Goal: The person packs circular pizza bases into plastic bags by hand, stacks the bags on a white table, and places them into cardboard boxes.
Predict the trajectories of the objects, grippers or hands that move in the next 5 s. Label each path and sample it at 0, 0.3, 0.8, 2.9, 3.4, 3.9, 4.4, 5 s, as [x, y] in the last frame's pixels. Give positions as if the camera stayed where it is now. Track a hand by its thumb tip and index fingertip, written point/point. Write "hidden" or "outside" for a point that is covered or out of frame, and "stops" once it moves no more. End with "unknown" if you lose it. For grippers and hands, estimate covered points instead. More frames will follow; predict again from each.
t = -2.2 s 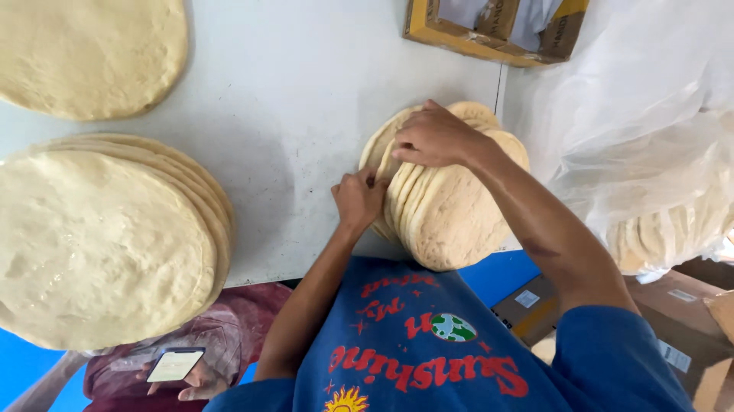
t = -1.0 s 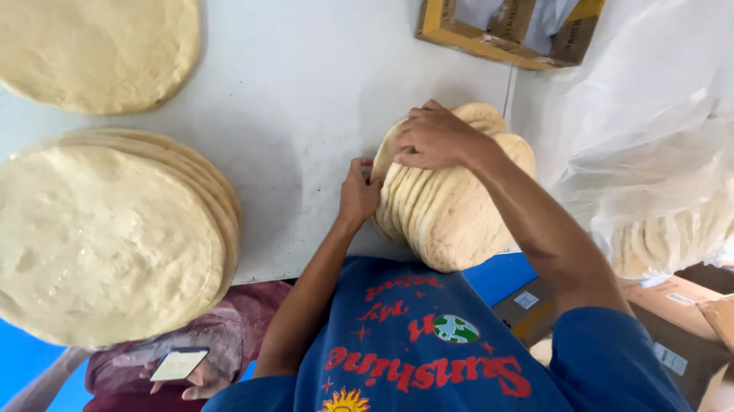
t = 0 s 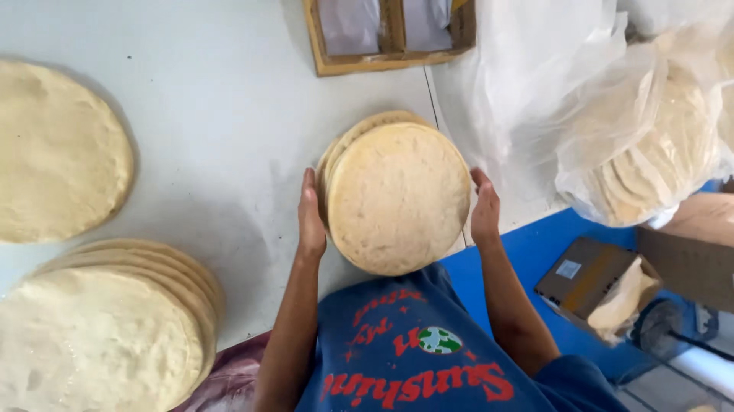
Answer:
stack of pizza bases: [396, 193] [399, 196] [389, 199] [392, 171] stops
single round pizza base: [46, 151] [46, 151] [46, 151] hidden [80, 95] [162, 129] [210, 143] [316, 168]
white paper sheet: hidden hidden hidden [480, 55] [421, 165] [425, 178] [405, 195] [438, 203]
white paper sheet: hidden hidden hidden [450, 96] [401, 151] [407, 156] [394, 165] [445, 171]
left hand: [311, 188]/[311, 172] [328, 175]/[328, 166] [316, 162]/[331, 146] unknown
right hand: [485, 183]/[474, 171] [482, 185]/[451, 172] [461, 193]/[444, 175] [449, 129]/[452, 111] [379, 186]/[386, 176] [375, 171]/[380, 171] [372, 173]/[380, 173] [474, 165]/[469, 161]

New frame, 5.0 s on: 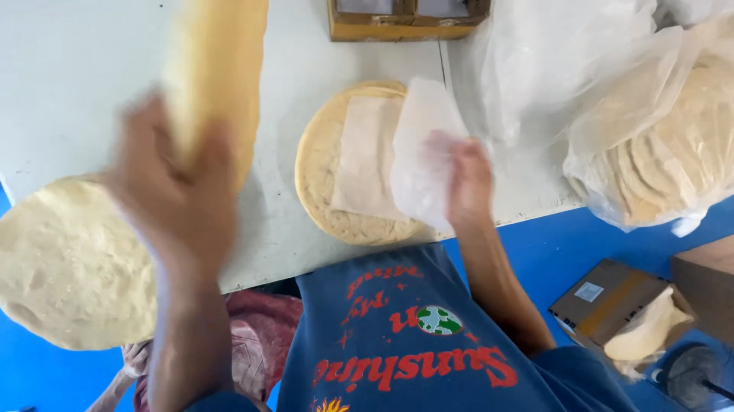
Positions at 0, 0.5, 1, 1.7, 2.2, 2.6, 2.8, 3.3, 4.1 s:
single round pizza base: [216, 92] [382, 150] [385, 141] [371, 150] stops
white paper sheet: [428, 151] [527, 35] outside outside stops
clear plastic bag: hidden hidden hidden hidden [543, 69] [541, 39] [544, 40] [555, 2] [685, 186]
left hand: [214, 148]/[201, 114] [387, 192]/[379, 155] [326, 132]/[303, 106] [374, 190]/[368, 150] [412, 191]/[408, 148] [475, 105]/[498, 76] [487, 101]/[523, 56] [501, 87]/[529, 53] [687, 205]/outside
right hand: [464, 149]/[459, 144] [616, 33]/[618, 46] outside [429, 31]/outside [557, 146]/[592, 147] [537, 95]/[542, 83] [540, 82]/[563, 71] [530, 59]/[531, 50] [733, 219]/outside

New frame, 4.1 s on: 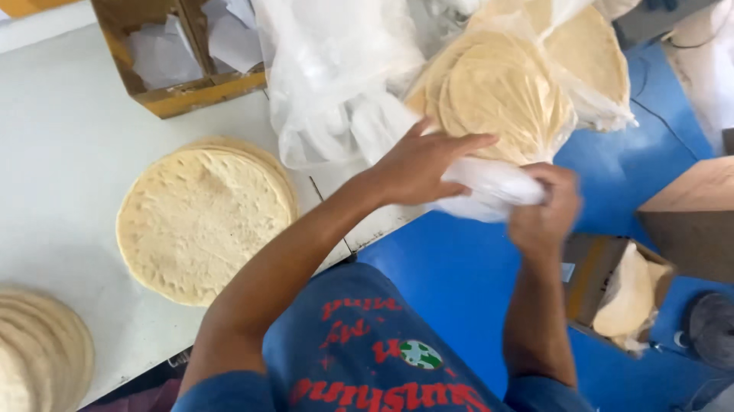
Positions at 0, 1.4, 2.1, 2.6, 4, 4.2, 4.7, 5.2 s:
stack of pizza bases: [209, 219] [209, 219] [209, 219] [233, 219] [266, 241] [276, 245] [277, 254] [277, 254]
single round pizza base: [204, 228] [204, 228] [204, 228] [232, 227] [269, 248] [279, 253] stops
clear plastic bag: [459, 172] [206, 168] [144, 154] [181, 156] [199, 163] [218, 177] [188, 169] [231, 218]
left hand: [459, 190]/[484, 132] [144, 318]/[151, 301] [163, 202]/[154, 189] [184, 198]/[170, 184] [195, 190]/[237, 200] [187, 195]/[231, 204] [135, 226]/[143, 215] [159, 271]/[159, 266]
right hand: [523, 183]/[533, 176] [260, 23]/[263, 26] [196, 81]/[196, 62] [229, 146]/[244, 144] [207, 181]/[231, 187] [241, 158]/[262, 189] [257, 149]/[249, 130] [325, 192]/[317, 183]

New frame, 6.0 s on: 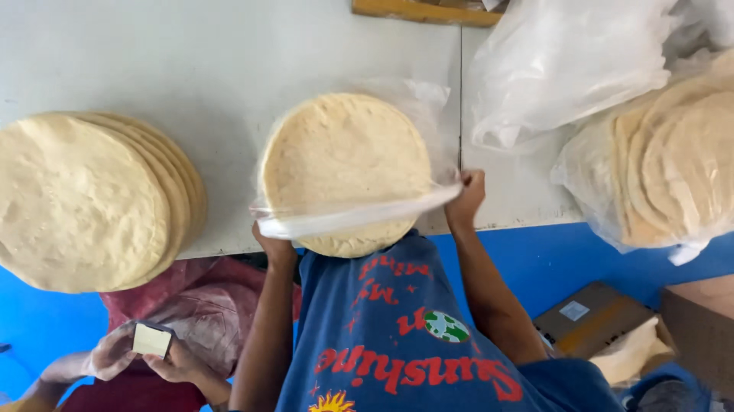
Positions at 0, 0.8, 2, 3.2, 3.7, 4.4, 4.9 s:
stack of pizza bases: [346, 175] [346, 175] [395, 78] [455, 137] [439, 139] stops
single round pizza base: [346, 175] [346, 175] [395, 78] [455, 137] [439, 139] stops
clear plastic bag: [356, 172] [360, 173] [375, 131] [393, 133] [365, 137] [384, 111] [368, 121]
left hand: [278, 210]/[279, 206] [314, 238]/[303, 225] [324, 146]/[316, 123] [248, 58]/[249, 52] [402, 180]/[386, 181] [347, 98]/[352, 94] [387, 167]/[374, 132]
right hand: [458, 179]/[462, 179] [422, 241]/[428, 207] [418, 176]/[422, 167] [385, 203]/[392, 185] [430, 67]/[452, 59] [403, 114]/[412, 85] [351, 112]/[367, 74]

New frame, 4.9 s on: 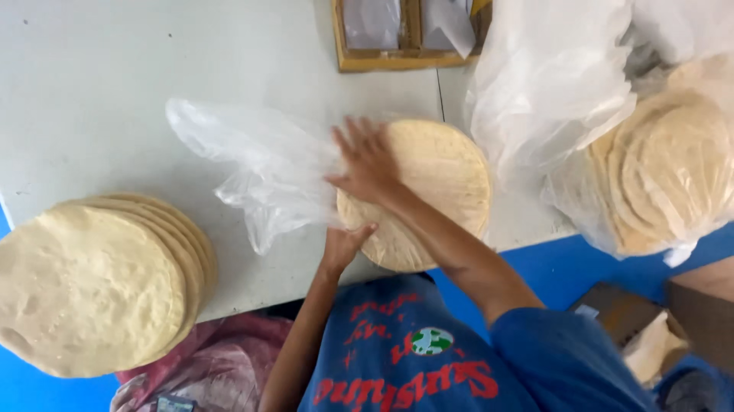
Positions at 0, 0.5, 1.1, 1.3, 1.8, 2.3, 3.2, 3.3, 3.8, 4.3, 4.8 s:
stack of pizza bases: [415, 195] [430, 179] [434, 198] stops
single round pizza base: [415, 195] [429, 179] [435, 200] stops
clear plastic bag: [350, 183] [370, 170] [368, 194] [376, 194] [422, 173] [424, 192] [421, 206] [422, 204] [416, 193] [423, 193] [423, 203]
left hand: [374, 222]/[358, 190] [326, 157]/[335, 151] [398, 267]/[403, 243] [395, 194]/[386, 161] [366, 203]/[364, 199] [362, 190]/[356, 198] [364, 185]/[359, 193] [362, 195]/[359, 198] [352, 186]/[355, 181] [351, 178]/[352, 174] [368, 218]/[365, 217]
right hand: [333, 178]/[344, 141] [317, 177]/[334, 156] [322, 196]/[304, 188] [305, 195]/[300, 193] [380, 112]/[379, 116] [399, 178]/[408, 166] [351, 237]/[350, 228] [351, 248]/[340, 236] [351, 192]/[361, 185] [359, 176]/[364, 171] [358, 175]/[365, 182]

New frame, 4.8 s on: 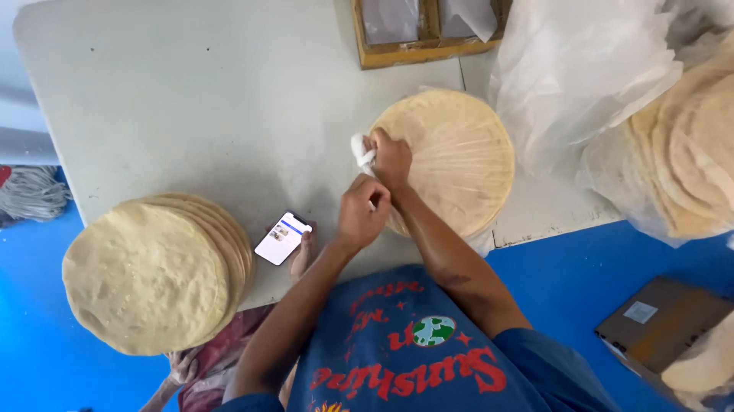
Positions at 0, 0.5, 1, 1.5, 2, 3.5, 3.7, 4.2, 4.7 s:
stack of pizza bases: [442, 164] [442, 164] [442, 164] [442, 164] [442, 164] [447, 174] [436, 178] [423, 177] [426, 195]
single round pizza base: [442, 164] [442, 164] [442, 164] [442, 164] [442, 164] [449, 174] [437, 178] [422, 177] [426, 195]
clear plastic bag: [432, 164] [431, 154] [427, 161] [434, 159] [436, 177] [456, 186] [438, 186] [417, 181] [419, 197]
left hand: [374, 181]/[370, 180] [362, 144]/[361, 133] [417, 227]/[406, 236] [384, 234]/[382, 213] [292, 216]/[285, 191] [439, 252]/[431, 207] [413, 236]/[418, 212] [336, 157]/[338, 145] [373, 150]/[378, 154]
right hand: [365, 144]/[373, 149] [373, 161]/[373, 150] [366, 142]/[379, 151] [368, 145]/[377, 153] [372, 177]/[377, 182] [443, 222]/[444, 222] [448, 207]/[453, 204] [473, 190]/[494, 172] [489, 208]/[494, 197]

